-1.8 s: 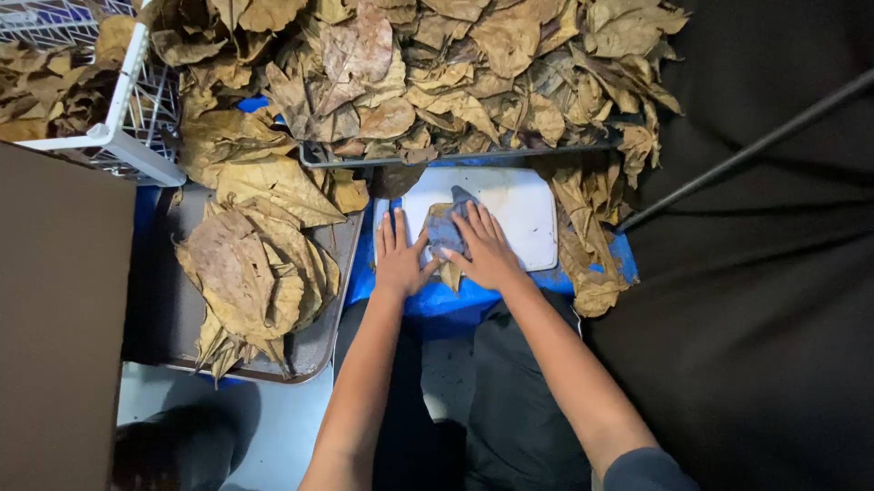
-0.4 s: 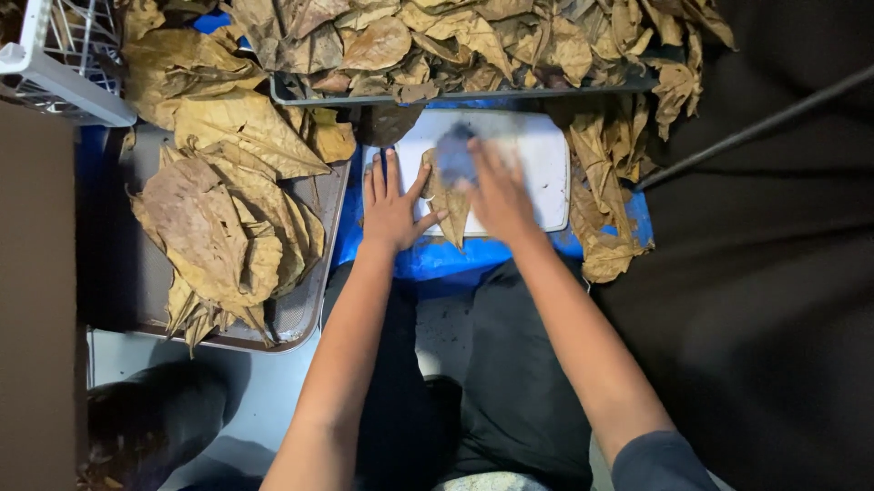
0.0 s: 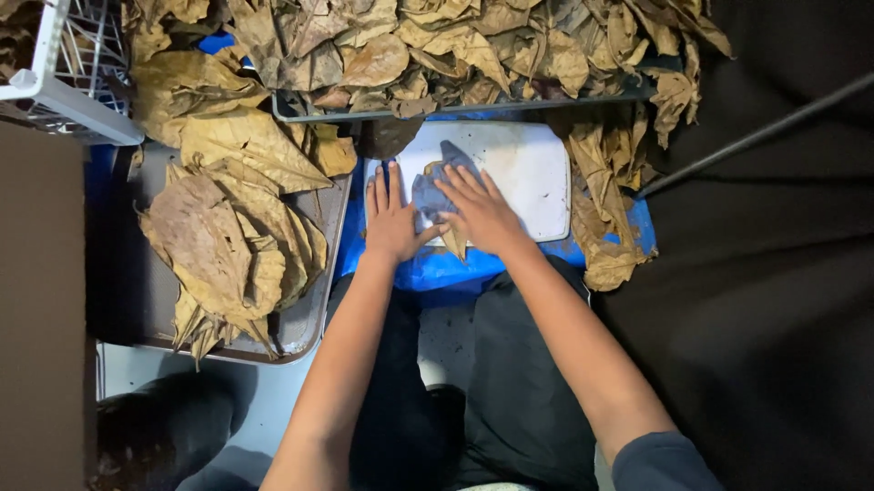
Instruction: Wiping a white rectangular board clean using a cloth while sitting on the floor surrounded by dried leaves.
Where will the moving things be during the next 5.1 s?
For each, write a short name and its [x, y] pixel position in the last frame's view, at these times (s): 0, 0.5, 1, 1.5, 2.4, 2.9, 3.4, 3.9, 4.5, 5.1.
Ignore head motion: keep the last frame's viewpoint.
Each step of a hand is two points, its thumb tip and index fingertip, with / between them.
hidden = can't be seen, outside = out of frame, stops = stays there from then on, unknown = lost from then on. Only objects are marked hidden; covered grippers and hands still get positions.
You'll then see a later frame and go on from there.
blue-gray cloth: [442, 184] [450, 177] [462, 161] [447, 193] [445, 186] [448, 184] [460, 161] [436, 197] [459, 165] [481, 150]
small teardrop-shaped dried leaf: [448, 214] [450, 215] [447, 207] [440, 206] [438, 207] [442, 208] [445, 205] [433, 205] [443, 205] [442, 202]
left hand: [447, 227]/[420, 185] [448, 227]/[426, 178] [445, 227]/[426, 174] [432, 225]/[424, 172] [432, 224]/[422, 172] [437, 220]/[422, 175] [443, 221]/[427, 173] [421, 227]/[416, 181] [443, 219]/[425, 172] [442, 219]/[425, 170]
right hand: [443, 215]/[435, 179] [450, 203]/[456, 174] [454, 185]/[455, 152] [434, 229]/[432, 187] [431, 222]/[432, 176] [437, 207]/[450, 163] [453, 190]/[463, 151] [429, 234]/[442, 177] [448, 194]/[468, 149] [468, 178]/[483, 141]

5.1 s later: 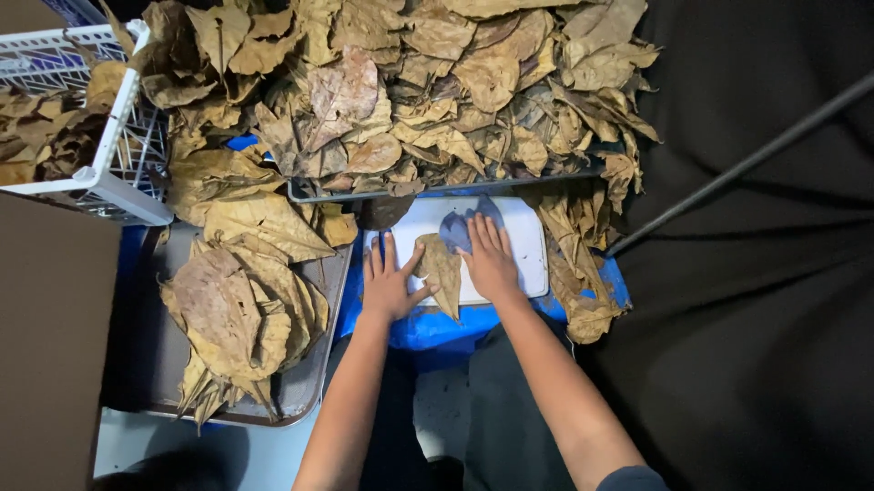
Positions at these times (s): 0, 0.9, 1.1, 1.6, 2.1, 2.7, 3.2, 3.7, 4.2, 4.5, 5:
blue-gray cloth: [470, 226] [486, 223] [426, 269] [481, 221] [453, 238] [435, 264] [431, 265] [479, 226] [524, 227] stops
right hand: [460, 250]/[471, 219] [470, 240]/[481, 214] [432, 297]/[423, 255] [471, 241]/[480, 215] [454, 262]/[455, 231] [442, 290]/[430, 258] [441, 297]/[431, 257] [472, 246]/[486, 218] [454, 262]/[476, 225] [447, 272]/[444, 243] [464, 253]/[449, 239]

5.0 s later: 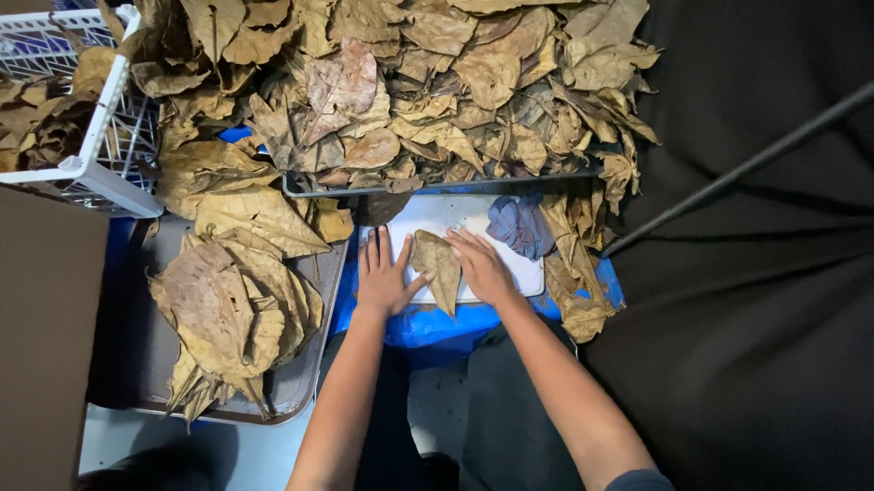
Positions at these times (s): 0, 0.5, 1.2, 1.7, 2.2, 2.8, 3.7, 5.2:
blue-gray cloth: [520, 226] [520, 226] [520, 226] [520, 226] [490, 227] [441, 260] [460, 233] [473, 228]
small teardrop-shaped dried leaf: [436, 269] [434, 252] [426, 244] [443, 283] [448, 277] [439, 276] [445, 273] [441, 264]
left hand: [433, 275]/[409, 237] [421, 262]/[420, 255] [426, 266]/[421, 264] [426, 279]/[439, 260] [423, 279]/[433, 250] [420, 277]/[424, 252] [434, 280]/[430, 255] [429, 280]/[423, 247]
right hand: [459, 251]/[444, 238] [429, 279]/[443, 258] [432, 273]/[445, 277] [454, 253]/[443, 228] [470, 248]/[483, 220] [435, 290]/[430, 254] [452, 258]/[459, 226] [463, 251]/[475, 221]

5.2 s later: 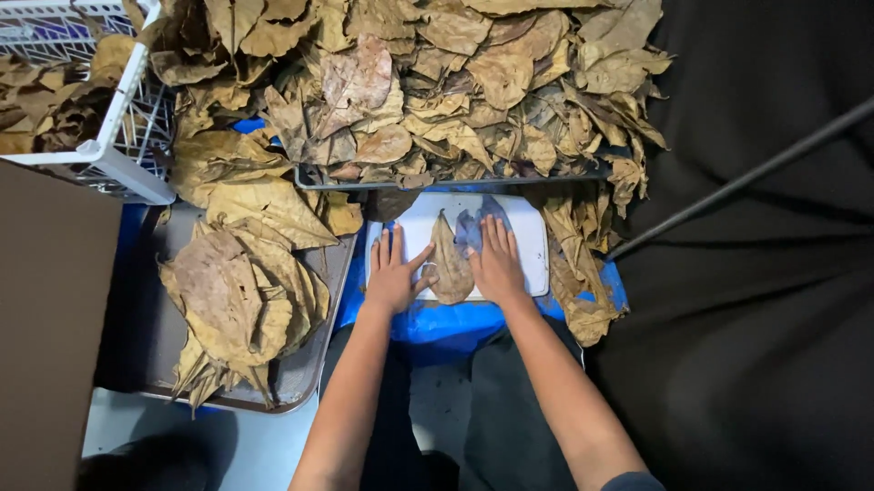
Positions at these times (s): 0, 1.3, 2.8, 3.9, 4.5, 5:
blue-gray cloth: [482, 228] [473, 234] [434, 268] [479, 234] [459, 243] [440, 270]
small teardrop-shaped dried leaf: [448, 262] [449, 260] [428, 267] [447, 269] [446, 271] [442, 265]
left hand: [436, 277]/[431, 244] [435, 276]/[432, 244] [423, 280]/[418, 258] [436, 285]/[427, 253] [436, 286]/[425, 256] [418, 284]/[415, 260]
right hand: [471, 250]/[484, 221] [470, 260]/[470, 230] [443, 305]/[426, 274] [473, 263]/[474, 232] [462, 278]/[456, 239] [448, 304]/[429, 267]

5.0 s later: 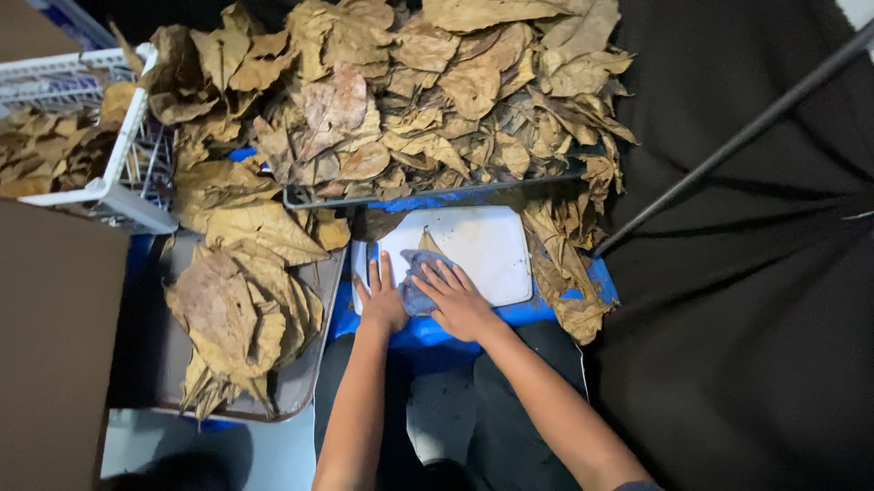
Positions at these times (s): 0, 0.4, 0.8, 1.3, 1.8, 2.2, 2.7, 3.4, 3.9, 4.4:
blue-gray cloth: [425, 278] [443, 251] [435, 264] [409, 278] [450, 242] [444, 253] [420, 278] [422, 272] [433, 251] [465, 240]
right hand: [435, 311]/[415, 276] [449, 281]/[436, 245] [438, 294]/[423, 262] [418, 313]/[403, 277] [449, 268]/[447, 234] [442, 290]/[434, 252] [417, 319]/[408, 282] [429, 307]/[413, 278] [436, 279]/[425, 247] [457, 271]/[460, 238]

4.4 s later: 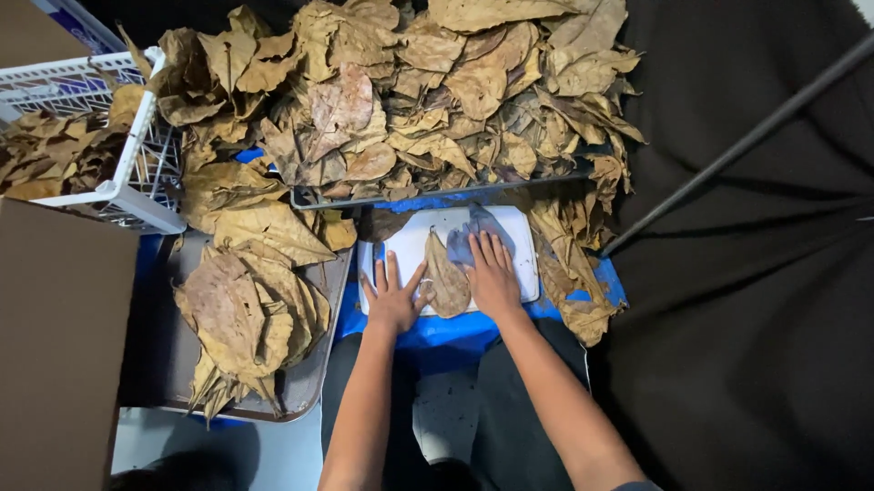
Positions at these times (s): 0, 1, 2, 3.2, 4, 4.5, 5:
blue-gray cloth: [477, 237] [432, 276] [486, 233] stops
small teardrop-shaped dried leaf: [444, 277] [439, 267] [446, 275] [445, 276] [429, 274] [281, 271] [241, 313]
left hand: [431, 294]/[422, 264] [417, 299]/[410, 272] [432, 293]/[423, 263] [434, 284]/[427, 256] [413, 266]/[417, 264] [264, 272]/[260, 267] [237, 310]/[225, 290]
right hand: [468, 269]/[471, 235] [443, 307]/[428, 275] [476, 259]/[483, 232] [456, 284]/[456, 248] [434, 274]/[437, 248] [285, 274]/[287, 240] [239, 319]/[232, 284]

